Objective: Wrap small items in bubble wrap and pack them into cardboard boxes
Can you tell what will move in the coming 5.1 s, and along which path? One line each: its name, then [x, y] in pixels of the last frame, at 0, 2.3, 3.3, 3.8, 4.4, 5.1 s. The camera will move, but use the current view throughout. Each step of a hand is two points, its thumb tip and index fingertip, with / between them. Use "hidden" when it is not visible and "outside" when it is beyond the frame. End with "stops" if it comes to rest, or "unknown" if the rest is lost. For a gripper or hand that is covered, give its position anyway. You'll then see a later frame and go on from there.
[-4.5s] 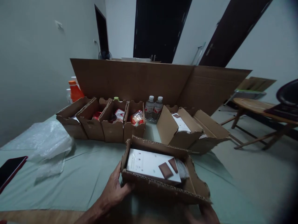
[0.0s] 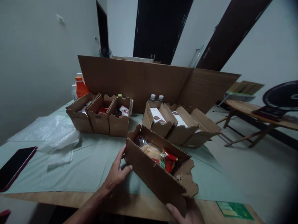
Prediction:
cardboard box with red and clear biscuit packet: [158, 165] [145, 139] stops
bubble wrap strip: [64, 138] [65, 132] [97, 166] [89, 183] [128, 170] [121, 173]
left hand: [130, 164]/[125, 146] [61, 137]/[61, 133] [72, 179]/[82, 178] [48, 169]/[60, 163] [81, 168]/[82, 159] [85, 172]/[93, 165]

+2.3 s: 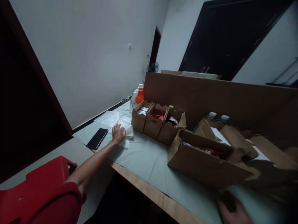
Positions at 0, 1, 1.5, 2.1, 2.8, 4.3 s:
bubble wrap strip: [125, 128] [157, 165] [148, 177] [173, 185] [164, 184] [152, 187]
left hand: [127, 131]/[127, 128] [152, 165]/[160, 169] [138, 151]/[145, 150] [141, 160]/[141, 154] [138, 165]/[143, 163] [137, 197]/[150, 181]

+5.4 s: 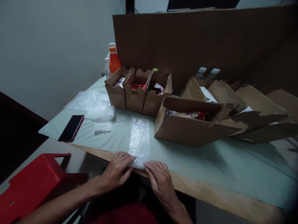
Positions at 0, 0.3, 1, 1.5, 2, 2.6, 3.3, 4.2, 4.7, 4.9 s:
bubble wrap strip: [140, 144] [140, 144] [141, 146] [141, 148] [142, 148] [142, 152] [193, 153] [209, 134] [216, 125] [216, 125]
left hand: [130, 167]/[137, 159] [130, 156]/[134, 148] [132, 155]/[136, 146] [133, 151]/[136, 142] [133, 149]/[136, 140] [134, 148]/[140, 142] [155, 132]/[160, 120] [170, 128]/[179, 127] [171, 126]/[179, 121] [165, 127]/[159, 106]
right hand: [149, 167]/[143, 164] [148, 165]/[144, 158] [147, 163]/[144, 154] [147, 163]/[145, 153] [149, 157]/[148, 148] [148, 160]/[154, 142] [205, 157]/[200, 145] [215, 129]/[203, 133] [220, 122]/[208, 118] [286, 132]/[277, 127]

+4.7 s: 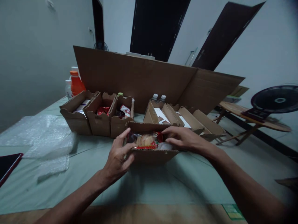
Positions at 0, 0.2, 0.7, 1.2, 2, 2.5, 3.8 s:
cardboard box with red and clear biscuit packet: [150, 145] [151, 145] [149, 150] [184, 152] [154, 165] [151, 159] [144, 123]
bubble wrap strip: [164, 147] [164, 147] [164, 153] hidden hidden hidden hidden
left hand: [131, 152]/[138, 146] [126, 154]/[118, 132] [128, 165]/[121, 143] [142, 171]/[130, 138] [126, 167]/[125, 146] [142, 193]/[131, 164] [134, 143]/[133, 145]
right hand: [167, 140]/[161, 137] [200, 145]/[196, 141] [164, 164]/[162, 161] [192, 169]/[190, 162] [167, 193]/[171, 184] unknown

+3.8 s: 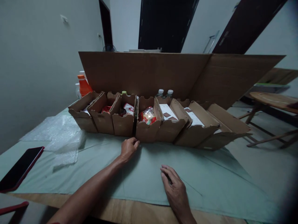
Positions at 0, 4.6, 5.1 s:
cardboard box with dark red item and white packet: [125, 116] [118, 114] [132, 165]
right hand: [163, 173]/[159, 170] [129, 120]/[127, 119] [173, 176]/[172, 168]

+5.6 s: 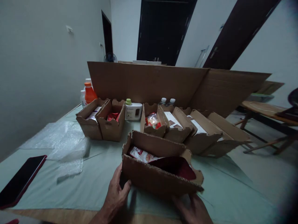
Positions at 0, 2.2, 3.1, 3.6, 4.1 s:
cardboard box with dark red item and white packet: [159, 168] [155, 150] stops
bubble wrap strip: [73, 157] [95, 170] [127, 199] [135, 191] [136, 187]
left hand: [127, 177]/[125, 161] [87, 167]/[91, 166] [93, 193]/[93, 192] [106, 184]/[112, 173] [110, 196]/[117, 183]

